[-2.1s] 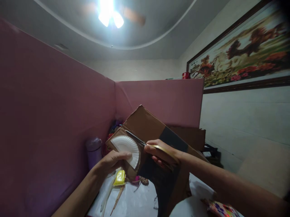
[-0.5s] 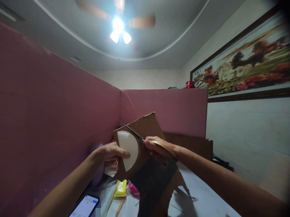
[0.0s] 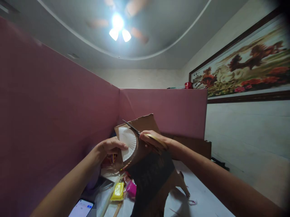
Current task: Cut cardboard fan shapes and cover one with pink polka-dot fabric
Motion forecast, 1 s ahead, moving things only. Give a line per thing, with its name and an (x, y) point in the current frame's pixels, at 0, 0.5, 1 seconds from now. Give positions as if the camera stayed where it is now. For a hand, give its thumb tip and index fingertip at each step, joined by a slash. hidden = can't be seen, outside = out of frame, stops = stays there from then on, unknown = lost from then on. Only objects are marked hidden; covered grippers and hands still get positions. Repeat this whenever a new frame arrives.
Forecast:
gold-handled scissors: (142, 135) (139, 135) (152, 143)
large cardboard sheet with blue stripe: (151, 164) (151, 161) (157, 175)
white paper plate half: (127, 144) (127, 138) (131, 138)
right hand: (137, 135)/(143, 141) (133, 137)/(140, 139) (145, 139)/(149, 143)

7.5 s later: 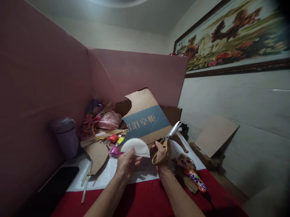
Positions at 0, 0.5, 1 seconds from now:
white paper plate half: (135, 146) (128, 144) (118, 142)
white paper plate half: hidden (133, 153) (103, 133)
left hand: (135, 147)/(134, 153) (128, 142)/(126, 147) (116, 138)/(116, 142)

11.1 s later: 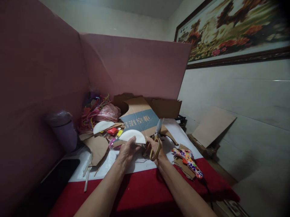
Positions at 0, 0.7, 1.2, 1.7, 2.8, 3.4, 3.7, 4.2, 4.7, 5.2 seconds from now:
gold-handled scissors: (157, 139) (162, 162) (155, 154) (154, 155) (155, 152) (148, 154) (150, 154) (149, 151) (150, 149) (147, 149)
large cardboard sheet with blue stripe: (140, 121) (142, 118) (140, 119) (142, 120) (145, 110) (145, 118) (145, 120) (144, 118) stops
white paper plate half: (133, 136) (132, 135) (132, 135) (132, 135) (128, 131) (125, 137) (125, 137) (123, 135) (119, 133) (119, 136)
left hand: (136, 138)/(135, 138) (135, 136)/(133, 135) (134, 137)/(132, 136) (135, 137)/(133, 138) (131, 133)/(130, 136) (127, 140)/(127, 142) (127, 139)/(128, 141) (125, 138)/(126, 140) (121, 135)/(119, 138) (121, 138)/(121, 139)
right hand: (147, 136)/(149, 137) (156, 151)/(155, 161) (148, 147)/(149, 156) (147, 151)/(150, 158) (155, 148)/(147, 152) (145, 150)/(142, 157) (154, 143)/(143, 158) (153, 139)/(142, 156) (149, 132)/(144, 156) (150, 140)/(142, 153)

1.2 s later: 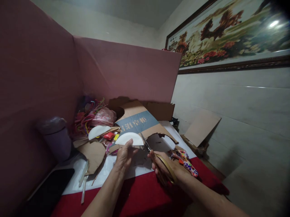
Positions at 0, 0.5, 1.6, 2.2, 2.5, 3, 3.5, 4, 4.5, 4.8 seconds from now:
gold-handled scissors: (154, 157) (153, 158) (155, 155) (149, 157) (151, 156) (150, 153) (151, 151) (150, 152) (149, 148) (149, 145)
large cardboard sheet with blue stripe: (138, 122) (140, 123) (144, 114) (144, 121) (144, 123) (144, 121) (143, 122) (143, 122) (144, 124) (147, 121)
white paper plate half: (130, 139) (130, 139) (127, 135) (125, 141) (124, 141) (122, 139) (119, 137) (119, 140) (121, 143) (122, 142)
left hand: (133, 140)/(131, 140) (134, 140)/(132, 141) (130, 137)/(130, 139) (127, 144)/(127, 146) (127, 143)/(127, 145) (125, 142)/(125, 144) (121, 140)/(119, 142) (121, 142)/(121, 144) (123, 145)/(121, 148) (123, 144)/(121, 147)
right hand: (148, 150)/(149, 159) (147, 154)/(150, 161) (156, 150)/(147, 155) (146, 153)/(142, 160) (155, 146)/(144, 161) (155, 142)/(143, 159) (150, 135)/(145, 159) (153, 143)/(144, 156) (148, 140)/(144, 154) (147, 143)/(149, 153)

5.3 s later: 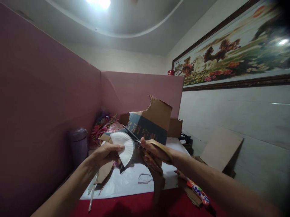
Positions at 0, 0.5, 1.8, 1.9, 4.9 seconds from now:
gold-handled scissors: (144, 145) (132, 138) (155, 171) (155, 170) (145, 150)
large cardboard sheet with blue stripe: (150, 133) (138, 134) (136, 141) stops
white paper plate half: (124, 146) (118, 144) (115, 142) (114, 141) (112, 169)
blue-striped cardboard fan shape: hidden hidden (111, 147) (110, 145) (106, 173)
left hand: (124, 147)/(124, 149) (117, 145)/(114, 146) (118, 145)/(116, 143) (117, 144)/(115, 142) (115, 170)/(112, 173)
right hand: (142, 138)/(147, 155) (130, 134)/(133, 145) (157, 182)/(156, 177) (158, 183)/(156, 177) (153, 144)/(147, 139)

